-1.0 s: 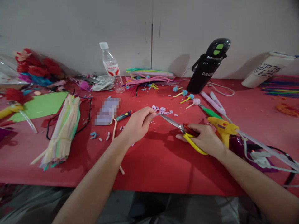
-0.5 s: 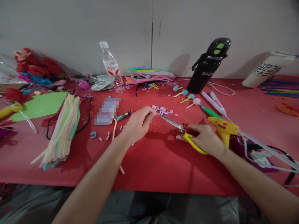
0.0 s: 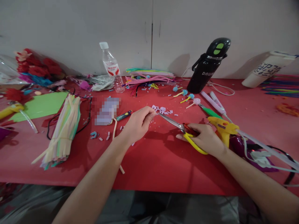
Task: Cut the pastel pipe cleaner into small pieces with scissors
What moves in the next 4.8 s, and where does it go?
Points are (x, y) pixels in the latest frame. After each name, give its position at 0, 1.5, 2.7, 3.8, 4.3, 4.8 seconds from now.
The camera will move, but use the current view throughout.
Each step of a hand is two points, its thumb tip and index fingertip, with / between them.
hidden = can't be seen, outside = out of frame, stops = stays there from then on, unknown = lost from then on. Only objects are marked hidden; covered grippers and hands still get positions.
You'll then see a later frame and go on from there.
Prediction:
small lilac pipe cleaner piece: (156, 113) (157, 113) (157, 113) (157, 113) (154, 112) (131, 128)
left hand: (154, 114)/(154, 118) (155, 114)/(155, 118) (154, 115)/(154, 117) (154, 114)/(154, 117) (152, 114)/(152, 117) (131, 127)/(123, 133)

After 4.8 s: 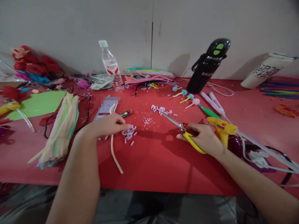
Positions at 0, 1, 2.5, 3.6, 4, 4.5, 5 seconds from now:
yellow and red handled scissors: (184, 129) (180, 133) (183, 130) (183, 131) stops
left hand: (130, 126)/(121, 133) (151, 107)/(152, 101) (150, 114)/(151, 120) (152, 115)/(152, 122) (152, 115)/(152, 124) (152, 115)/(151, 125) (152, 115)/(149, 126)
right hand: (178, 135)/(196, 136) (180, 136)/(189, 136) (178, 138)/(191, 137) (178, 139)/(191, 138) stops

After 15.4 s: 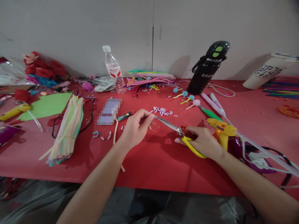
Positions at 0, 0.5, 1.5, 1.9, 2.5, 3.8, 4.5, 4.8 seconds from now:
small lilac pipe cleaner piece: (155, 116) (154, 116) (155, 116) (150, 124) hidden hidden hidden hidden
left hand: (153, 117)/(153, 121) (153, 117)/(153, 122) (153, 117)/(153, 121) (150, 125)/(149, 129) (101, 134)/(99, 123) (104, 125)/(105, 110) (110, 122)/(99, 109) (94, 115)/(101, 107)
right hand: (177, 140)/(191, 140) (178, 140)/(191, 140) (178, 139)/(193, 139) (178, 136)/(192, 137) (174, 139)/(185, 137) (174, 138)/(184, 137) stops

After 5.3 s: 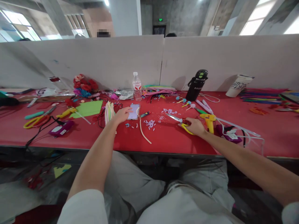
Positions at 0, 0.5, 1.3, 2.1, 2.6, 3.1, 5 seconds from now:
left hand: (127, 115)/(132, 108) (131, 115)/(135, 110) (129, 117)/(135, 111) (128, 118)/(135, 113) (124, 118)/(130, 114) (125, 118)/(131, 112) (127, 107)/(127, 110)

